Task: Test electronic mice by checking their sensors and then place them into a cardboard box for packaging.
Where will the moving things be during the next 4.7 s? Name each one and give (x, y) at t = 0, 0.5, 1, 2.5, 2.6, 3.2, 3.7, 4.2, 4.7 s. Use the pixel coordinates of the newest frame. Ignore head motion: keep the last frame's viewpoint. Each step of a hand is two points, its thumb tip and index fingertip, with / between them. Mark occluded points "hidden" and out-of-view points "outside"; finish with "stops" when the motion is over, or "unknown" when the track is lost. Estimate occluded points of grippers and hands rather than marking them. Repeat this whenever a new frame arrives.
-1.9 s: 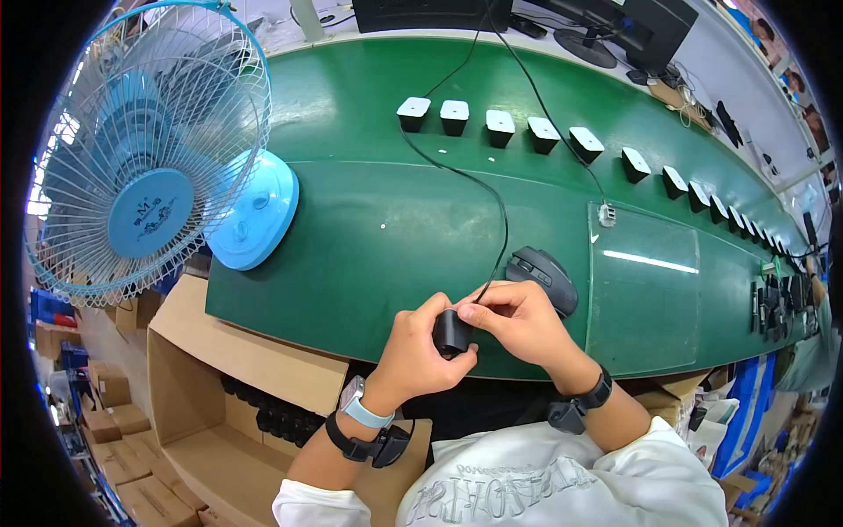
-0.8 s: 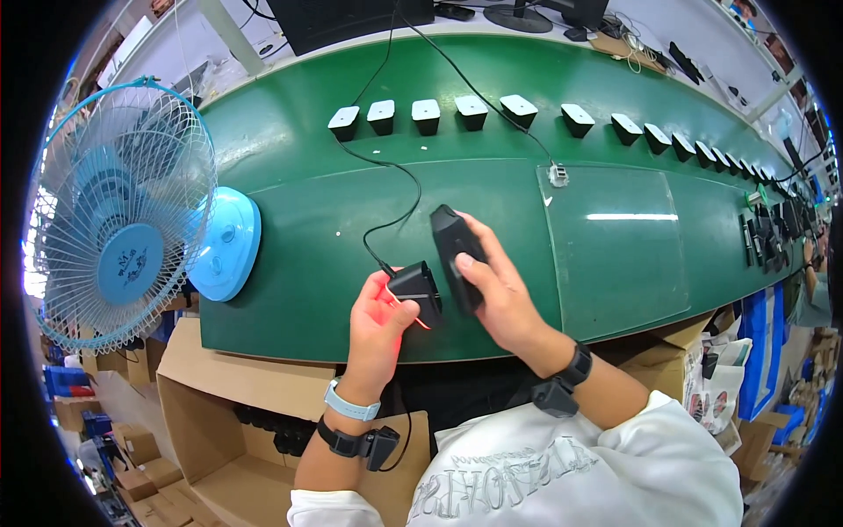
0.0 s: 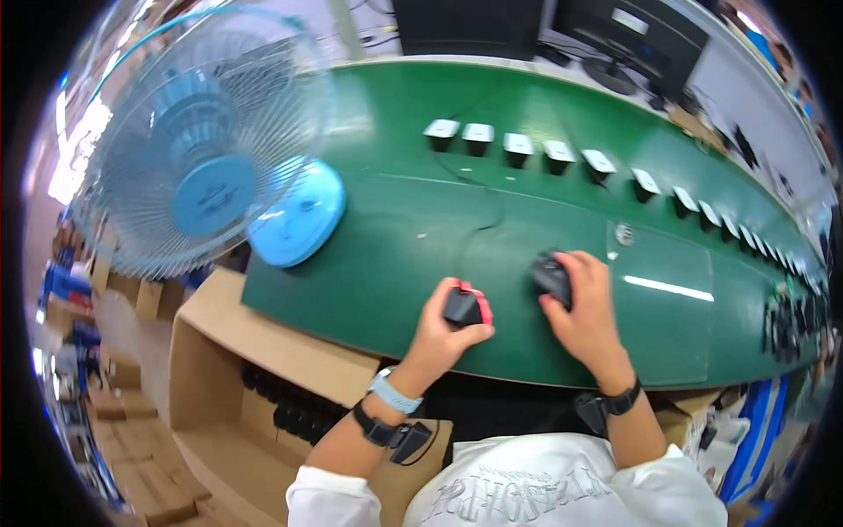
black wireless mouse: (553, 279) (569, 285) (569, 285) (569, 285) (569, 285) (569, 285) (569, 285) (568, 281) (533, 279)
thin black charging cable: (498, 211) (491, 233) (386, 247) (431, 109) (419, 114) (511, 213) (512, 213) (516, 214) (506, 205)
black charging dock with white base: (462, 307) (481, 324) (351, 380) hidden hidden hidden hidden hidden hidden
black charging dock with white base: (441, 134) (441, 134) (441, 134) (402, 170) (405, 192) (504, 325) (480, 318) (471, 307) (506, 299)
left hand: (489, 332)/(473, 296) (492, 324)/(478, 303) (354, 381)/(334, 374) (234, 383)/(225, 381) (266, 380)/(252, 372) (522, 327)/(506, 292) (498, 318)/(473, 293) (497, 314)/(485, 294) (505, 317)/(496, 274)
right hand: (551, 299)/(562, 255) (481, 318)/(488, 304) (371, 330)/(373, 329) (399, 174)/(408, 172) (400, 197)/(408, 193) (511, 310)/(501, 308) (487, 310)/(487, 303) (559, 297)/(577, 253) (531, 294)/(542, 246)

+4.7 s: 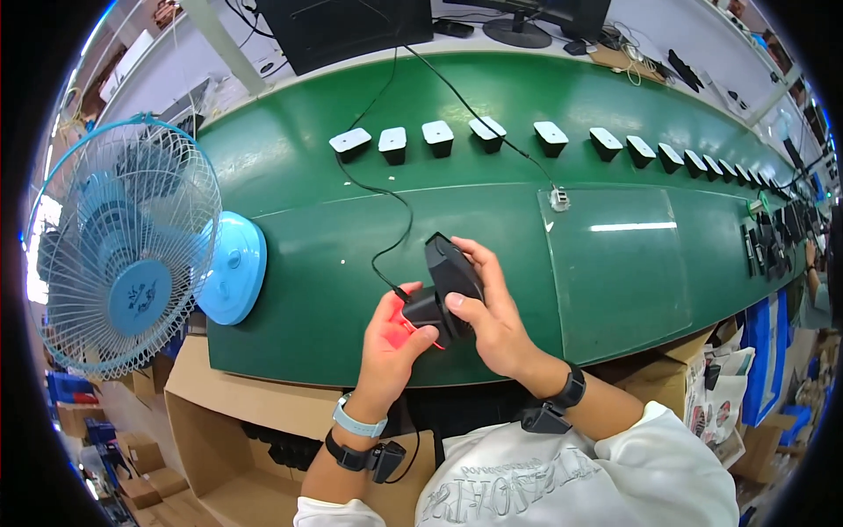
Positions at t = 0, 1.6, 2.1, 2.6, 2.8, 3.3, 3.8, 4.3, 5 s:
black wireless mouse: (454, 279) hidden (498, 275) (498, 275) (498, 275) (498, 275) (498, 275) (452, 307) (424, 333)
thin black charging cable: (408, 208) (343, 117) (298, 162) (318, 229) (332, 270) (405, 236) (421, 238) (424, 230) (412, 235)
black charging dock with white base: (424, 311) (197, 452) (261, 461) hidden hidden hidden hidden hidden hidden
black charging dock with white base: (350, 145) hidden (356, 195) (375, 361) (364, 397) (416, 371) (386, 358) (401, 332) (400, 347)
left hand: (434, 326)/(419, 281) (234, 444)/(217, 445) (274, 457)/(263, 458) (249, 433)/(250, 426) (406, 409)/(363, 344) (441, 364)/(416, 343) (419, 348)/(395, 337) (401, 340)/(397, 299) (397, 355)/(398, 310)
right hand: (451, 299)/(455, 242) (303, 200)/(317, 192) (348, 201)/(338, 194) (405, 367)/(410, 376) (389, 398)/(396, 403) (427, 341)/(431, 344) (437, 330)/(449, 312) (449, 311)/(449, 270) (423, 364)/(434, 304)

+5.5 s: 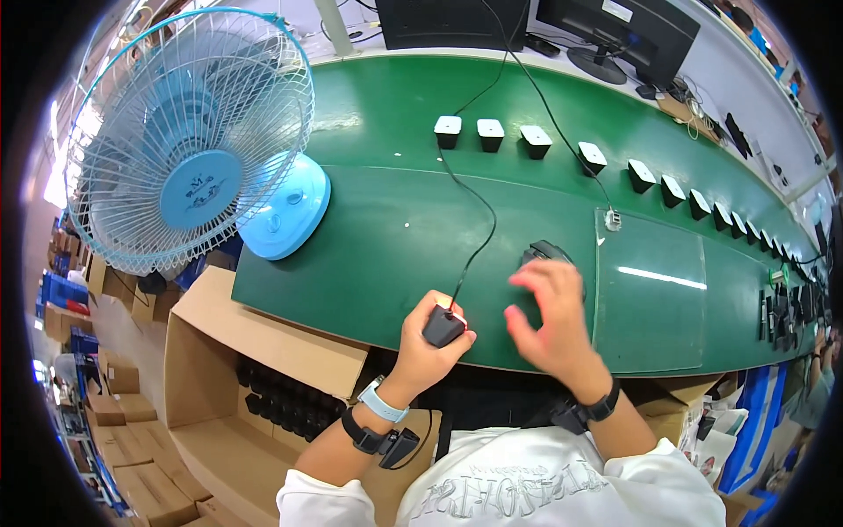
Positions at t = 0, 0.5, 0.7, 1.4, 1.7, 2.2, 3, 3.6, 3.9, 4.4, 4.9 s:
thin black charging cable: (485, 203) (422, 208) (379, 237) (368, 224) (394, 212) (394, 220) (409, 228) (404, 112) (453, 215) stops
black charging dock with white base: (443, 325) (421, 309) (378, 347) (233, 371) (233, 408) (246, 400) hidden hidden hidden hidden hidden
black charging dock with white base: (448, 132) (448, 132) (448, 132) (448, 132) (448, 132) (448, 132) (448, 132) (406, 164) (469, 299) (467, 324) (462, 320)
left hand: (471, 333)/(453, 321) (417, 322)/(399, 305) (372, 352)/(354, 343) (236, 387)/(221, 372) (237, 403)/(233, 407) (246, 401)/(240, 396) (212, 394)/(215, 393) (405, 294)/(393, 278) (468, 311)/(464, 272) (489, 332)/(469, 307) (475, 325)/(463, 296)
right hand: (513, 315)/(518, 282) (428, 300)/(431, 291) (390, 327)/(389, 319) (382, 285)/(384, 295) (392, 309)/(394, 311) (388, 319)/(395, 319) (361, 310)/(368, 305) (402, 181)/(405, 172) (457, 314)/(461, 305) (489, 304)/(491, 309) (478, 306)/(479, 306)

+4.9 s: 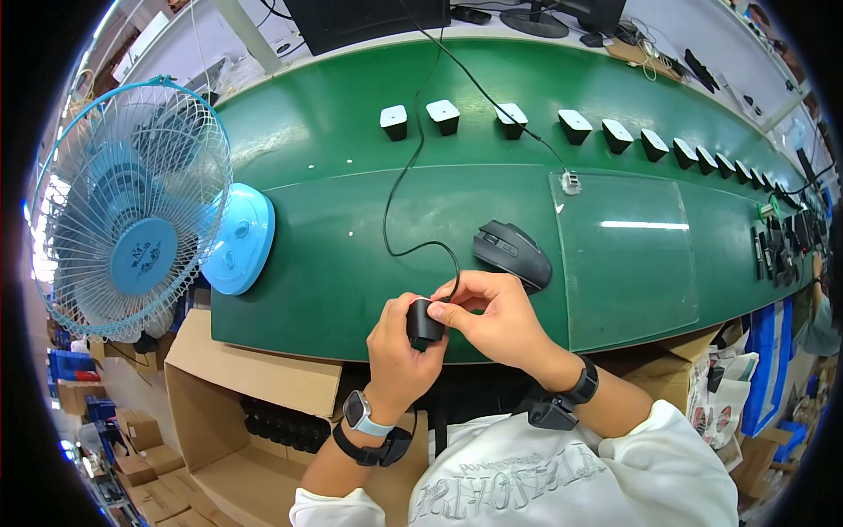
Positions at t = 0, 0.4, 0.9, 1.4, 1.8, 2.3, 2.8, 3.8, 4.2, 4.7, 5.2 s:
black wireless mouse: (512, 254) (506, 253) (467, 271) (451, 295) (512, 254) (519, 257) stops
thin black charging cable: (386, 221) (390, 208) (395, 202) (401, 196) (394, 203) (407, 225) (378, 236) (419, 222) (405, 227) (378, 172) (405, 83)
black charging dock with white base: (424, 323) (401, 312) (435, 302) (424, 316) (415, 326) (419, 332) (264, 434) (393, 471) (383, 468) hidden hidden
black charging dock with white base: (394, 123) (394, 123) (394, 123) (394, 123) (394, 123) (394, 123) (394, 123) (394, 123) (394, 123) (394, 123) (365, 126)
left hand: (440, 324)/(420, 298) (433, 318)/(413, 294) (444, 323)/(418, 274) (435, 327)/(423, 277) (450, 334)/(426, 315) (446, 319)/(423, 311) (287, 432)/(265, 426) (394, 484)/(388, 479) (387, 468)/(388, 469) (378, 465)/(379, 466) (367, 451)/(366, 453)
right hand: (435, 307)/(437, 306) (485, 282)/(501, 234) (467, 281)/(470, 233) (445, 328)/(474, 262) (504, 283)/(510, 241) (425, 326)/(432, 313) (424, 268)/(423, 272) (463, 298)/(462, 292) (445, 305)/(446, 300) (401, 213)/(411, 210) (346, 154)/(353, 142)

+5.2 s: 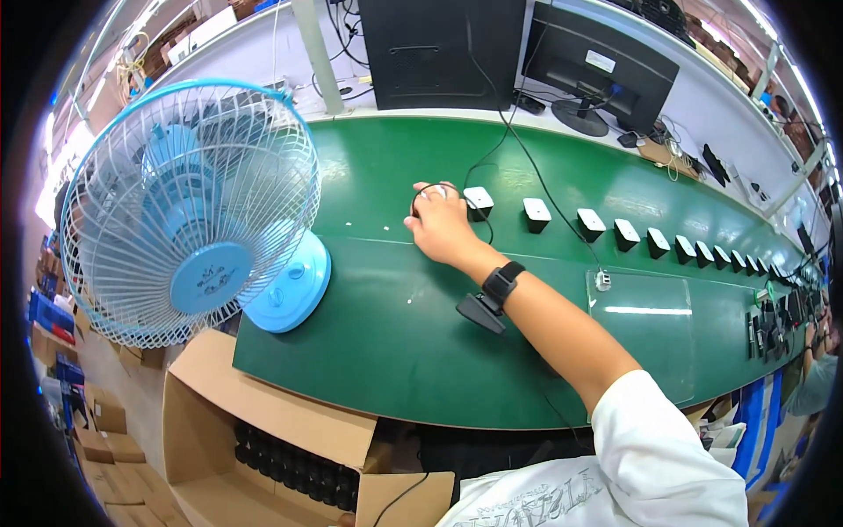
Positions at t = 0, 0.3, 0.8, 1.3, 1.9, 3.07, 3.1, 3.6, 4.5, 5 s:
black wireless mouse: (559, 342) (559, 342) (559, 342) (559, 342) (559, 342) (528, 354) (526, 353) (516, 375) (562, 343) (562, 343)
thin black charging cable: (477, 166) (473, 167) (475, 169) (475, 306) (490, 292) (507, 299) (507, 299) (513, 302) (498, 292) (480, 327)
black charging dock with white base: (432, 198) (429, 196) (406, 211) (466, 405) (487, 408) (483, 378) (484, 379) (480, 388) (474, 403) (447, 447)
left hand: (360, 500)/(358, 502) (349, 485)/(347, 487) (309, 497)/(306, 500) (497, 409)/(476, 356) (515, 412)/(500, 374) (487, 385)/(476, 349) (489, 386)/(475, 349) (483, 390)/(481, 358) (497, 403)/(484, 391) (434, 457)/(421, 447)
right hand: (410, 222)/(418, 211) (411, 225)/(417, 214) (400, 231)/(403, 221) (490, 405)/(488, 402) (506, 390)/(504, 389) (531, 361)/(532, 327) (527, 363)/(530, 326) (501, 403)/(538, 347) (490, 412)/(500, 396) (474, 393)/(468, 392)

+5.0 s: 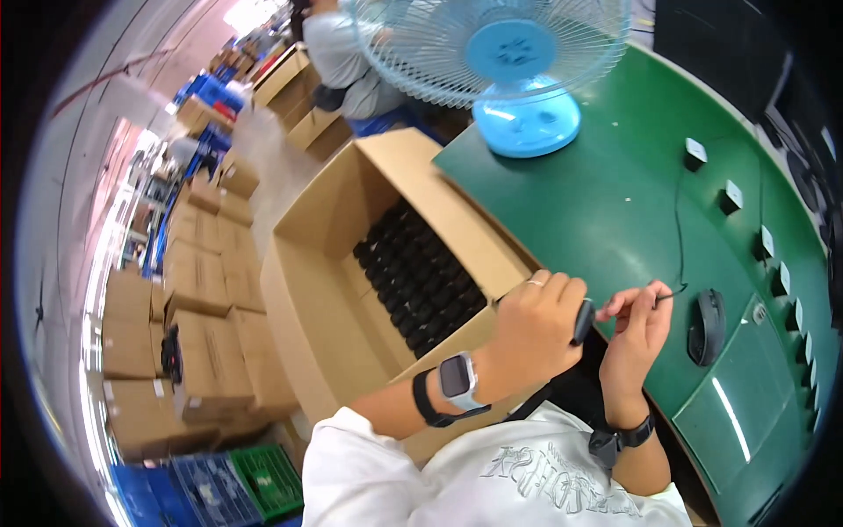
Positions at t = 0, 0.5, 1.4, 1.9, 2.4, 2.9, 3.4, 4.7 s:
black wireless mouse: (706, 327) (706, 327) (706, 327) (706, 327) (706, 327) (706, 327) (706, 327) (661, 303)
thin black charging cable: (680, 235) (676, 229) (682, 227) (691, 227) (715, 258) (698, 291) (692, 271) (692, 256)
black charging dock with white base: (582, 323) (384, 319) hidden hidden hidden hidden hidden hidden
black charging dock with white base: (694, 154) (694, 154) (694, 154) (684, 139) (603, 327) (590, 391) (601, 361) hidden
left hand: (566, 323)/(568, 302) (390, 327)/(384, 316) (532, 232)/(527, 218) (687, 144)/(683, 132) (583, 266)/(600, 309) (594, 357)/(598, 364) (612, 318)/(608, 329) (623, 315)/(627, 281)
right hand: (641, 287)/(634, 286) (631, 310)/(632, 309) (600, 309)/(606, 309) (636, 341)/(637, 338) (654, 340)/(649, 338) (610, 375)/(607, 372) (610, 345)/(611, 335) (631, 321)/(686, 285)

